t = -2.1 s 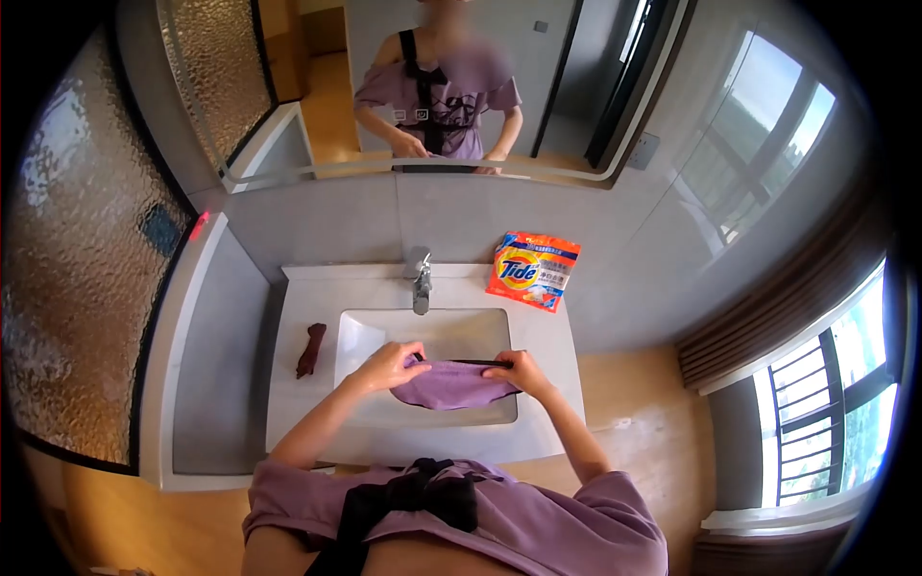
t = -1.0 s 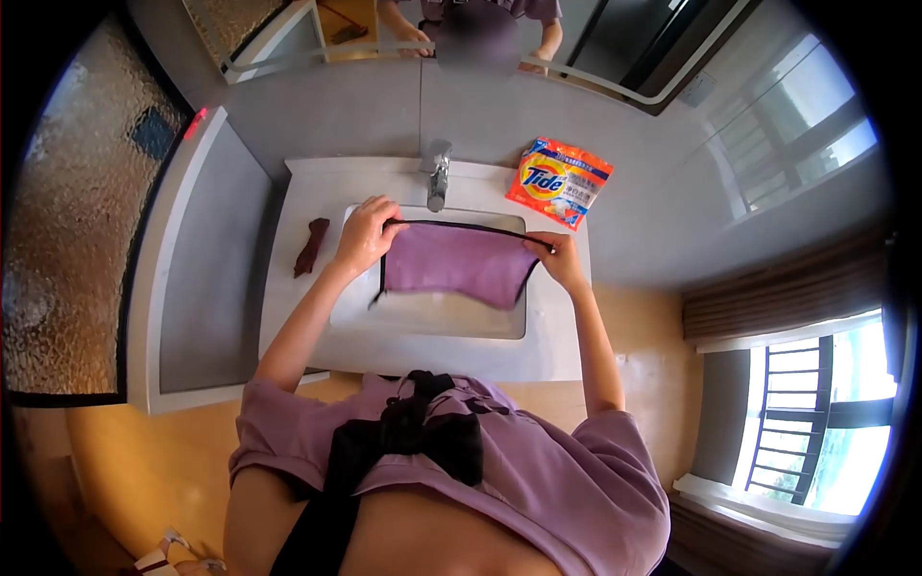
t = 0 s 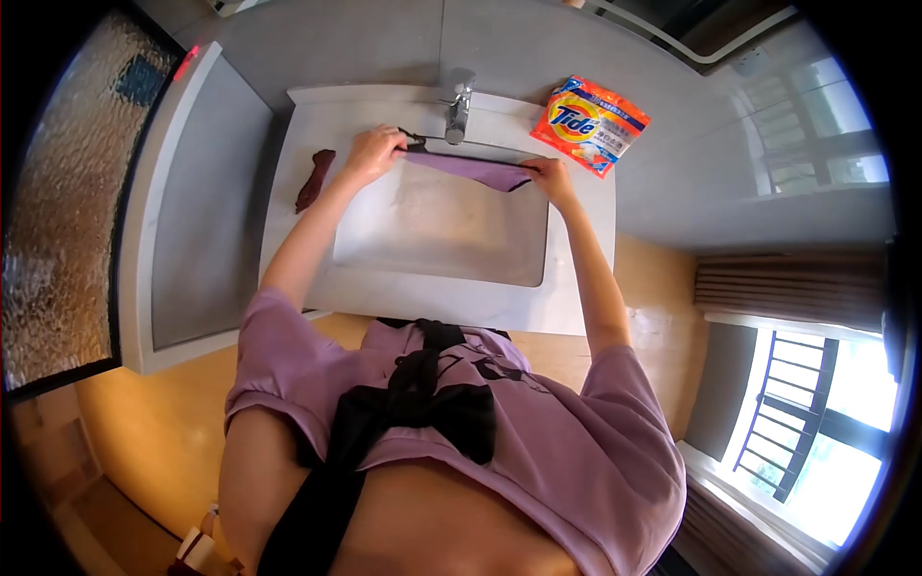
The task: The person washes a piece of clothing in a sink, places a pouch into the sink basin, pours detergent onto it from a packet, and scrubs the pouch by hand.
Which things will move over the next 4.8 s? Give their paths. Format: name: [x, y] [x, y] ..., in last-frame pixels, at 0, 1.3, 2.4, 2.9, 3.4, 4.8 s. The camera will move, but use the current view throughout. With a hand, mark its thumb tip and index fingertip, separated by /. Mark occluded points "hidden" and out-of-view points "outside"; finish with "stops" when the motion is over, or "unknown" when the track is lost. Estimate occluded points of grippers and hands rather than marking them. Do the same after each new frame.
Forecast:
purple and dark gray cloth: [465, 167] [442, 213] [447, 200] stops
orange Tide detergent packet: [589, 125] [589, 125] [589, 125] [589, 125] [583, 123] [532, 155]
left hand: [402, 152]/[398, 146] [405, 234]/[407, 213] [420, 212]/[420, 183] [398, 240]/[399, 229] [426, 197]/[433, 188] [547, 116]/[543, 109]
right hand: [528, 171]/[524, 165] [495, 232]/[493, 225] [472, 223]/[479, 196] [606, 162]/[626, 161] [618, 160]/[624, 158] [554, 190]/[554, 185]

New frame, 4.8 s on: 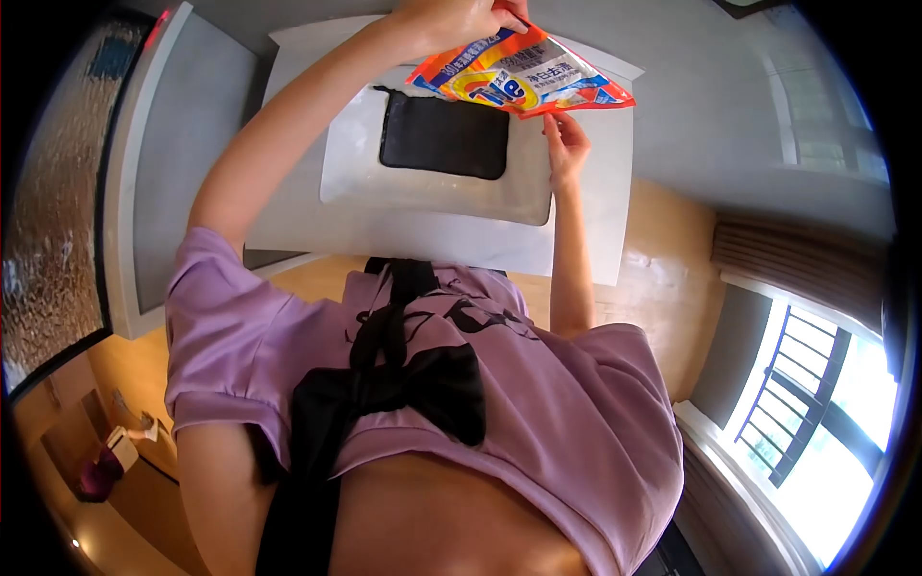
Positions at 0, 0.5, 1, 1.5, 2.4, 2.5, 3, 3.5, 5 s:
orange Tide detergent packet: [516, 75] [482, 75] [460, 75] [463, 73] [425, 64] [422, 61] [420, 70] [480, 83] [536, 90]
left hand: [516, 21]/[511, 14] [485, 27]/[481, 17] [461, 34]/[458, 24] [383, 47]/[384, 40] [338, 46]/[336, 42] [332, 42]/[329, 38] [333, 42]/[333, 37] [403, 48]/[405, 43] [496, 33]/[497, 28]
right hand: [548, 117]/[549, 112] [523, 96]/[521, 91] [495, 92]/[488, 88] [537, 93]/[536, 88] [500, 79]/[501, 75] [492, 79]/[491, 74] [484, 92]/[483, 90] [533, 115]/[530, 113] [569, 133]/[567, 131]

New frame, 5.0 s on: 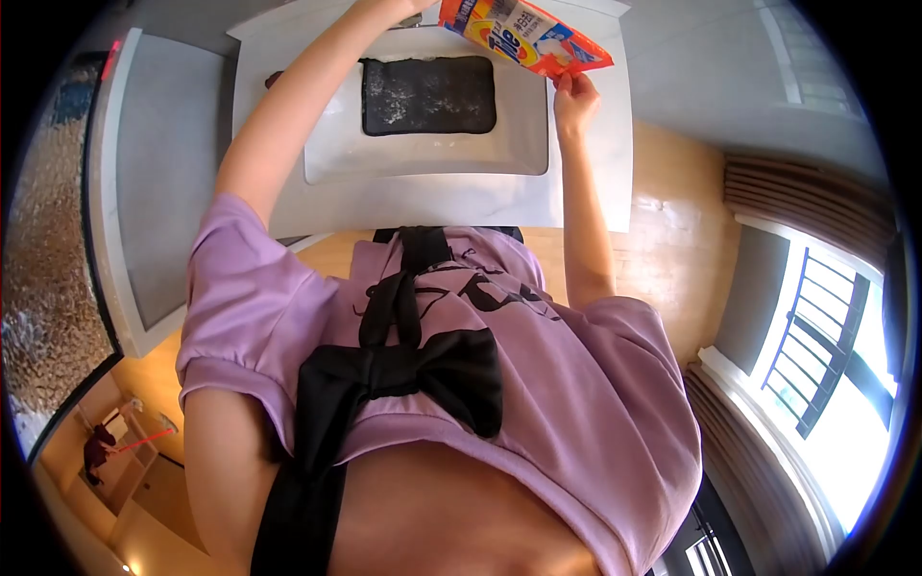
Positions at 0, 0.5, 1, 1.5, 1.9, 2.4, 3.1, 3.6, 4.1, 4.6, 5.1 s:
orange Tide detergent packet: [524, 33] [505, 27] [532, 38] [534, 60] [485, 77] [488, 85] [439, 85] [381, 81] [402, 65] [418, 61] [442, 64]
left hand: outside outside outside [477, 10]/[484, 6] [418, 39]/[421, 36] [412, 51]/[416, 50] [356, 62]/[364, 56] [297, 68]/[303, 64] [324, 41]/[328, 42] [338, 37]/[343, 35] [362, 44]/[365, 44]
right hand: [566, 74]/[564, 73] [547, 69]/[543, 69] [575, 76]/[570, 76] [582, 97]/[577, 97] [541, 105]/[536, 105] [543, 111]/[538, 110] [505, 104]/[505, 104] [451, 93]/[450, 94] [456, 86]/[463, 86] [479, 78]/[485, 79] [502, 86]/[505, 84]

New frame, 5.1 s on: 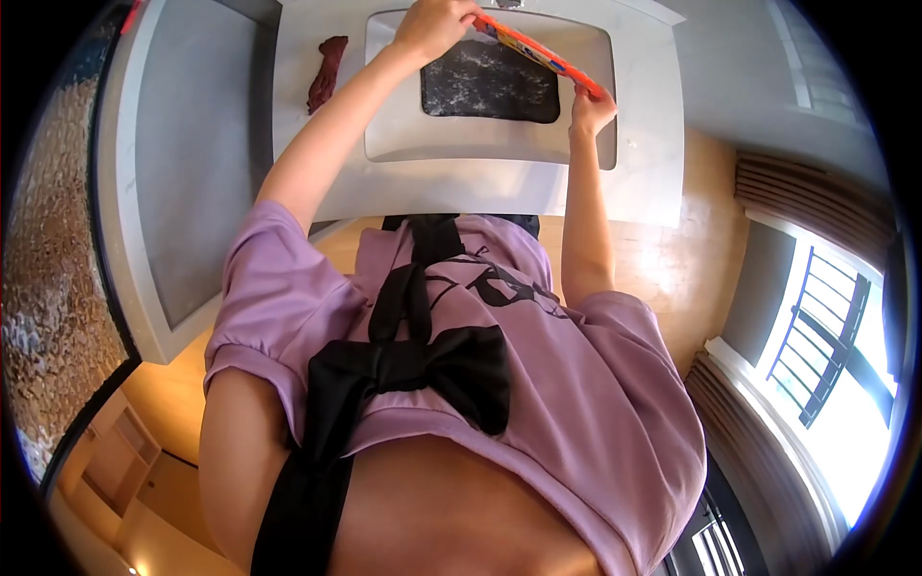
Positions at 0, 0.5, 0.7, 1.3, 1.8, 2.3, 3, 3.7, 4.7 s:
orange Tide detergent packet: [539, 52] [519, 43] [484, 32] [471, 28] [519, 43] [569, 60] [616, 98] [633, 111] [637, 108]
left hand: [475, 16]/[476, 16] [458, 6]/[462, 3] outside [397, 7]/[404, 3] [452, 22]/[457, 21] [510, 37]/[515, 37] [589, 42]/[594, 41] [604, 54]/[608, 53] [606, 50]/[609, 50]
right hand: [581, 81]/[583, 80] [562, 71]/[565, 72] [531, 56]/[534, 57] [523, 45]/[524, 47] [565, 62]/[568, 60] [603, 84]/[606, 83] [636, 132]/[642, 127] [652, 143]/[660, 136] [660, 136]/[661, 133]

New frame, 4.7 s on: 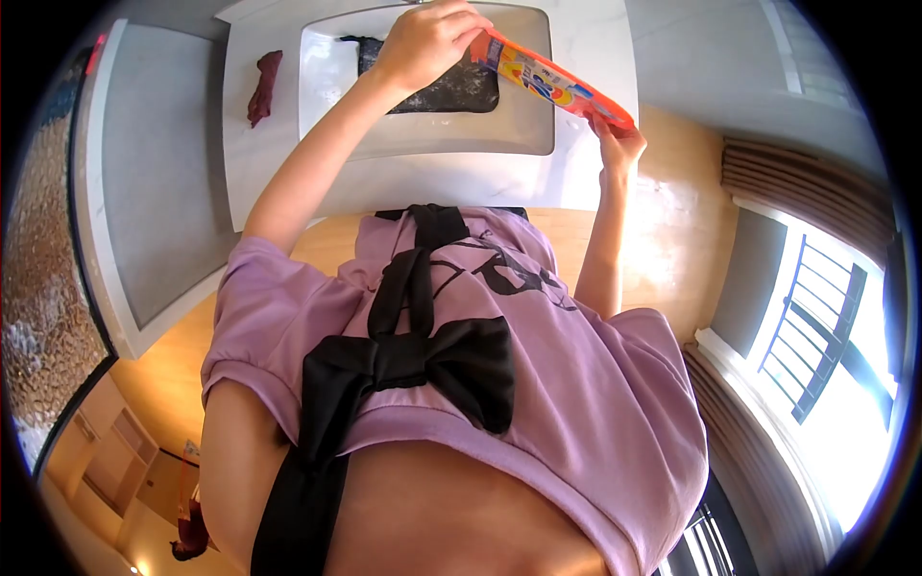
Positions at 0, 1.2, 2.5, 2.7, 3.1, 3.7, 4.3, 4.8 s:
orange Tide detergent packet: [552, 82] [492, 58] [461, 48] [462, 47] [467, 50] [512, 46] [497, 61] [510, 66]
left hand: [485, 23]/[488, 22] [410, 14]/[407, 12] [374, 15]/[372, 15] [373, 19]/[372, 18] [382, 16]/[382, 15] [422, 10]/[429, 5] outside [520, 13]/[527, 6]
right hand: [597, 113]/[599, 109] [549, 86]/[553, 80] [518, 70]/[522, 64] [519, 66]/[523, 62] [520, 68]/[526, 61] [565, 70]/[572, 62] [602, 82]/[610, 68] [520, 32]/[529, 27]

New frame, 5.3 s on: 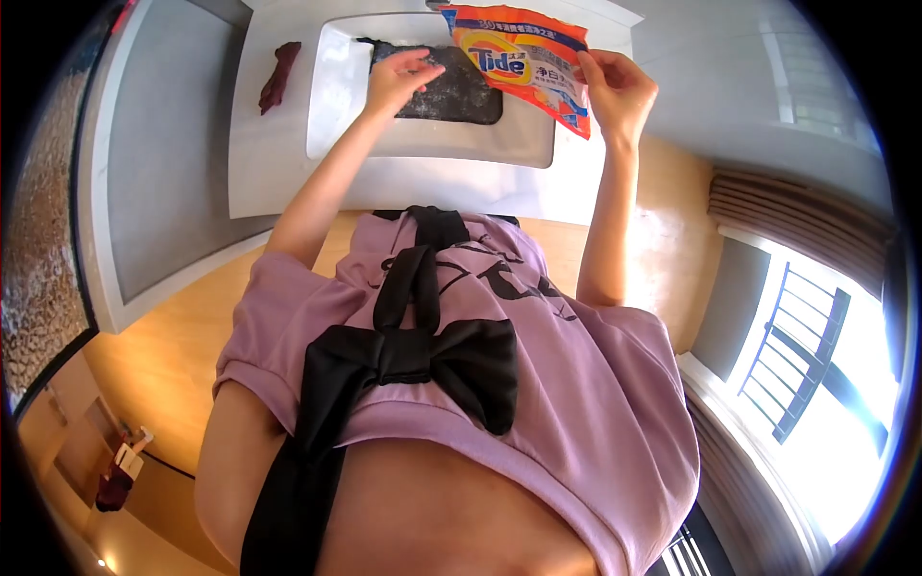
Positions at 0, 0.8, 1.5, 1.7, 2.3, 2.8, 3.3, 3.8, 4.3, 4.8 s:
orange Tide detergent packet: [524, 63] [547, 72] [494, 65] [490, 60] [515, 47] outside stops
left hand: [440, 76]/[434, 62] [466, 30]/[465, 18] [483, 13]/[471, 6] [472, 17]/[458, 10] [467, 8]/[456, 8] outside outside [372, 104]/[353, 85] [381, 69]/[371, 71] [396, 73]/[387, 79]
right hand: [584, 56]/[585, 56] [617, 77]/[616, 74] [580, 80]/[578, 80] [577, 80]/[576, 81] [588, 59]/[586, 61] [655, 0]/[654, 0] [642, 23]/[664, 22] [504, 101]/[508, 83] [492, 70]/[506, 74] [478, 71]/[478, 82]

